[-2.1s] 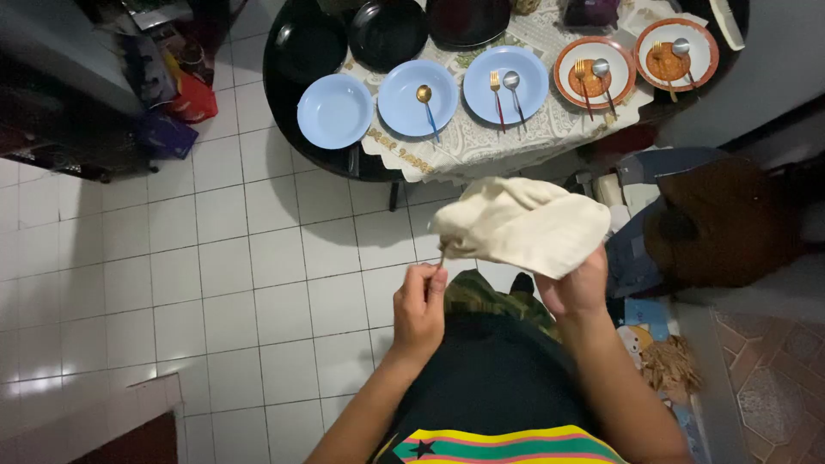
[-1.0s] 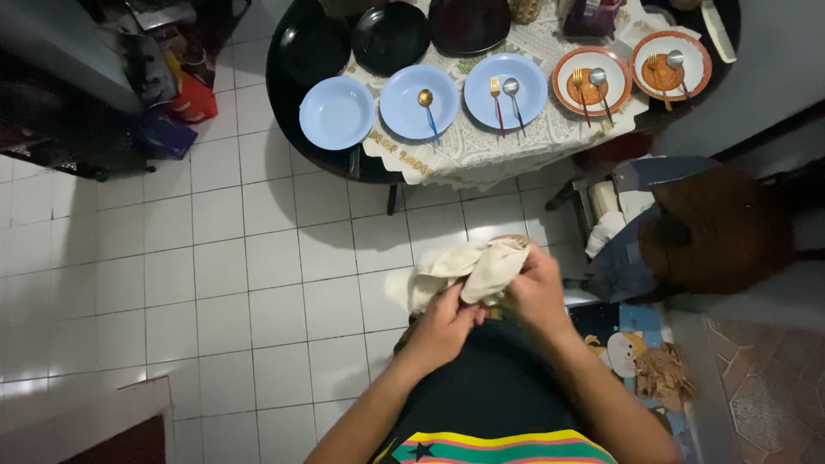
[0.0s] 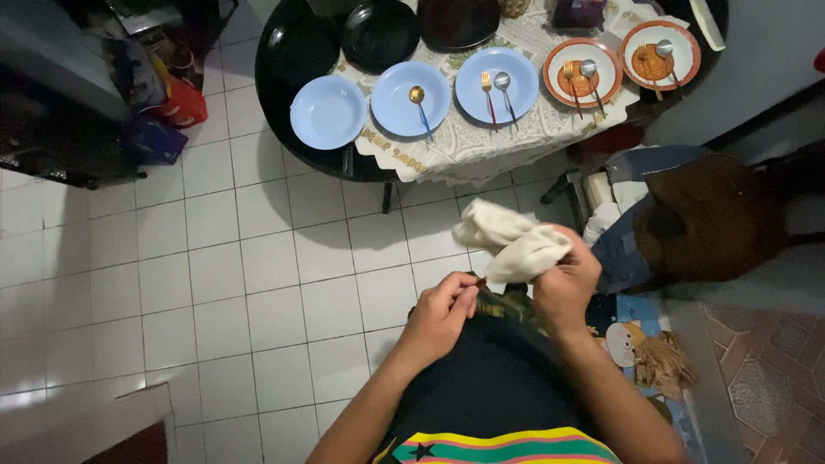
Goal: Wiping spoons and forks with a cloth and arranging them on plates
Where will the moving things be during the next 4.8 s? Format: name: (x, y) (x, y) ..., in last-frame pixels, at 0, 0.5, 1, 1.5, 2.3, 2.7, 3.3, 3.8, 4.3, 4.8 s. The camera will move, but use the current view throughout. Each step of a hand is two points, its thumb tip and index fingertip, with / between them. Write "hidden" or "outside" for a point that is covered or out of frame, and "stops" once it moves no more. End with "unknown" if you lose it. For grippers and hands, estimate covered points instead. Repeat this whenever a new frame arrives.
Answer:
cream cloth: (512, 242) (487, 273) (460, 312) (466, 297) (499, 255) (550, 234) (478, 270) (434, 237) (371, 227) (371, 186)
gold fork with red handle: (480, 282) (489, 235) (437, 269) (442, 246) (469, 276) (435, 274) (392, 263) (356, 255) (369, 214) (408, 125)
left hand: (472, 289)/(479, 287) (476, 284)/(460, 288) (423, 241)/(430, 241) (452, 250)/(470, 258) (477, 285)/(474, 291) (438, 295)/(438, 321) (453, 297)/(462, 295) (378, 285)/(387, 288) (375, 220)/(386, 224) (368, 173)/(370, 169)
right hand: (532, 239)/(539, 234) (489, 267)/(488, 248) (455, 299)/(451, 298) (457, 290)/(454, 271) (504, 258)/(497, 249) (489, 274)/(493, 254) (490, 256)/(497, 251) (440, 256)/(426, 233) (387, 250)/(384, 243) (417, 148)/(415, 153)

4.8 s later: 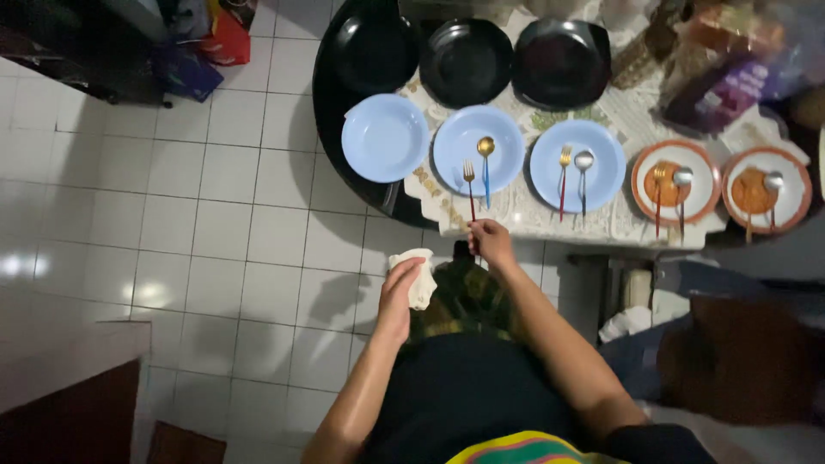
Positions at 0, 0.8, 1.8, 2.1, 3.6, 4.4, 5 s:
cream cloth: (415, 277) (437, 218) (415, 200) (408, 199) (257, 267) (195, 363) (264, 353)
gold fork with red handle: (470, 196) (467, 168) stops
gold spoon with red handle: hidden hidden (665, 64) (709, 29) (306, 272) (277, 366) (264, 323)
left hand: (416, 264)/(419, 254) (420, 210)/(422, 203) (390, 201)/(383, 191) (380, 199)/(378, 189) (256, 302)/(248, 284) (194, 398)/(186, 383) (239, 343)/(240, 334)
right hand: (473, 224)/(468, 227) (464, 200)/(461, 208) (654, 71)/(664, 67) (716, 37)/(720, 34) (345, 279)/(318, 266) (291, 372)/(282, 370) (286, 312)/(266, 322)

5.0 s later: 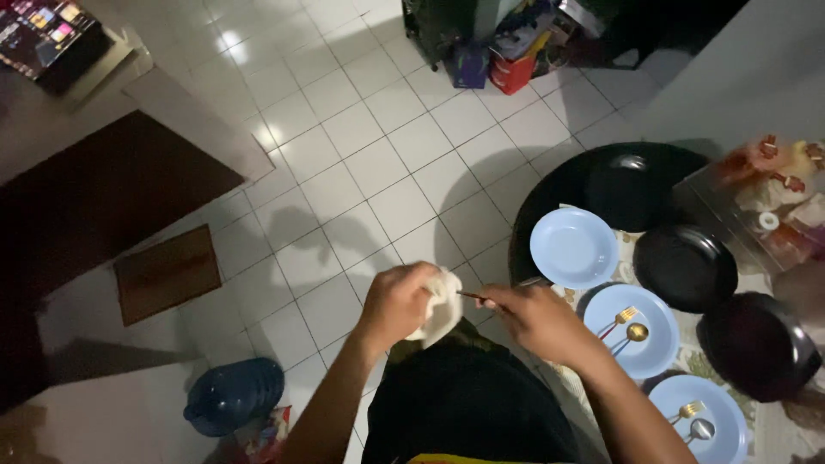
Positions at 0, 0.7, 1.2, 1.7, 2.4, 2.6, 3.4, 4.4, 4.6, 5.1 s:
cream cloth: (438, 307) (480, 300) (524, 269) (532, 309) (578, 314) (539, 344) (572, 348) (583, 374) (562, 354) (545, 373)
gold spoon with red handle: (469, 295) (508, 305) (532, 293) (553, 327) (547, 345) (547, 365) (566, 360) (559, 350) (556, 339) (585, 347)
left hand: (431, 284)/(440, 281) (466, 303)/(484, 296) (503, 262)/(515, 254) (506, 301)/(536, 305) (574, 310)/(568, 290) (524, 323)/(547, 329) (579, 340)/(579, 324) (570, 356)/(566, 342) (579, 321)/(580, 328) (596, 366)/(610, 309)
right hand: (491, 306)/(470, 296) (535, 327)/(520, 318) (544, 308)/(534, 313) (567, 368)/(554, 350) (547, 361)/(538, 346) (546, 409)/(547, 389) (554, 378)/(542, 381) (554, 379)/(536, 383) (558, 386)/(546, 401) (557, 376)/(567, 352)

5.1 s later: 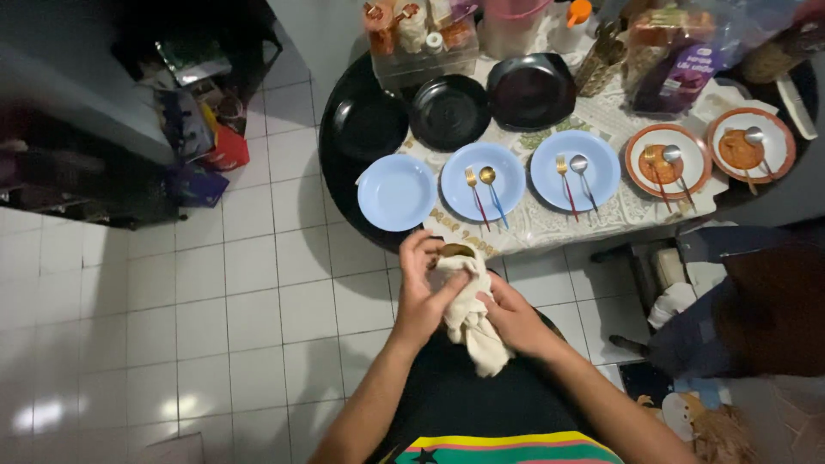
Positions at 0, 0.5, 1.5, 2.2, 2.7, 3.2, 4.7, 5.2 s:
cream cloth: (469, 309) (454, 320) (495, 144) (485, 148) (478, 155) (474, 175) (456, 225) (451, 284)
gold spoon with red handle: (460, 263) (446, 280) (395, 156) (459, 199) (461, 202) (462, 212) (447, 210) (404, 247)
left hand: (470, 274)/(430, 232) (435, 259)/(439, 261) (405, 171)/(420, 160) (457, 209)/(463, 209) (454, 218)/(457, 232) (457, 224)/(465, 236) (433, 218)/(415, 182) (392, 239)/(374, 239)
right hand: (481, 292)/(466, 271) (453, 301)/(446, 298) (522, 142)/(511, 146) (497, 143)/(506, 156) (485, 166)/(494, 148) (485, 175)/(489, 163) (438, 210)/(424, 206) (426, 260)/(432, 258)

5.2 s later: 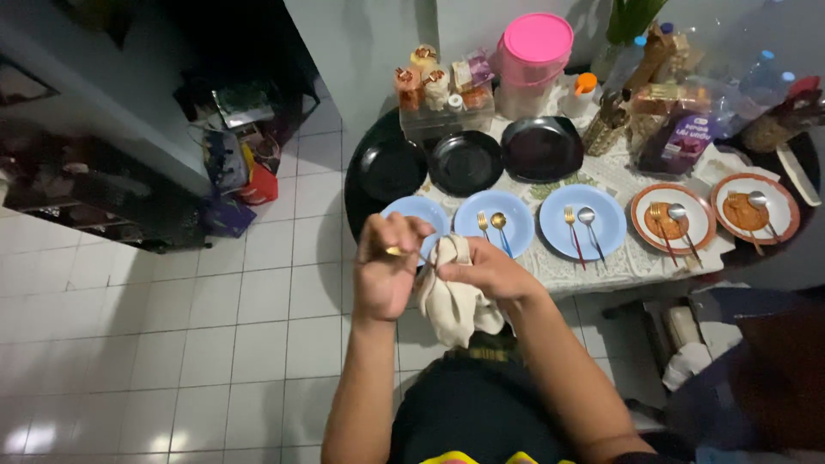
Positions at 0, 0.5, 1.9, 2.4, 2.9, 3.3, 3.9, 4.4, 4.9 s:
cream cloth: (455, 296) (445, 276) (460, 239) (460, 240) (483, 245) (475, 241) (475, 243) (471, 249) (455, 269)
gold spoon with red handle: (415, 258) (388, 234) (442, 262) (442, 260) (452, 261) (443, 266) (444, 266) (459, 242) (436, 308)
left hand: (406, 247)/(390, 248) (362, 224)/(395, 232) (431, 263)/(442, 275) (431, 267)/(441, 277) (441, 267)/(446, 271) (447, 272)/(448, 292) (439, 272)/(443, 288) (434, 290)/(442, 279) (435, 319)/(439, 309)
right hand: (433, 273)/(439, 272) (429, 270)/(431, 267) (445, 237)/(457, 212) (446, 241)/(459, 213) (497, 204)/(493, 198) (459, 236)/(473, 213) (464, 228)/(478, 208) (485, 205)/(481, 209) (453, 259)/(452, 242)

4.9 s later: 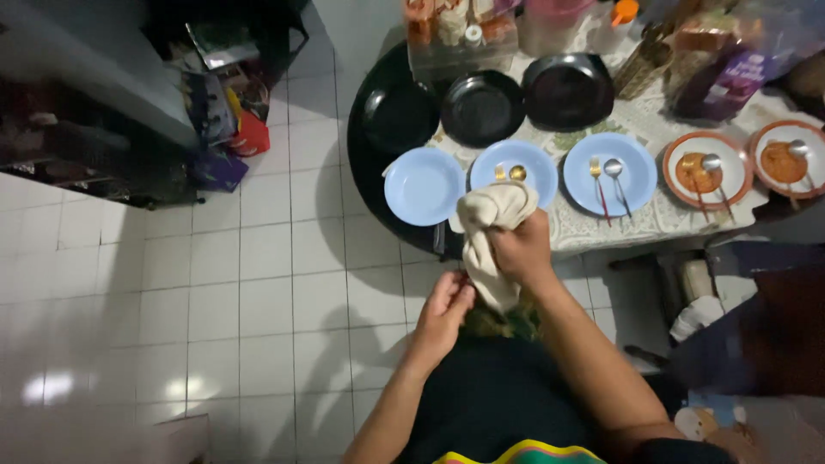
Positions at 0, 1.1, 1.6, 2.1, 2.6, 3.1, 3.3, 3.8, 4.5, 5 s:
cream cloth: (492, 236) (553, 177) (614, 126) (657, 103) (662, 97) (619, 117) (585, 91) (535, 142) (506, 134) (542, 99)
gold spoon with red handle: (467, 277) (431, 205) (432, 194) stops
silver fork: hidden hidden hidden (665, 56) (664, 60) (526, 116) (545, 137) (509, 150) (487, 153) (464, 136)
left hand: (467, 289)/(470, 278) (443, 227)/(441, 228) (445, 215)/(429, 235) (453, 223)/(436, 231) (522, 158)/(520, 140) (523, 137)/(530, 137) (540, 148)/(546, 147) (495, 164)/(505, 157) (496, 162)/(504, 168) (469, 164)/(461, 155)
right hand: (489, 224)/(489, 206) (542, 169)/(542, 161) (624, 95)/(633, 93) (669, 59)/(669, 58) (679, 62)/(674, 63) (620, 76)/(592, 87) (623, 58)/(579, 60) (536, 130)/(548, 139) (510, 122)/(516, 113) (586, 59)/(545, 69)

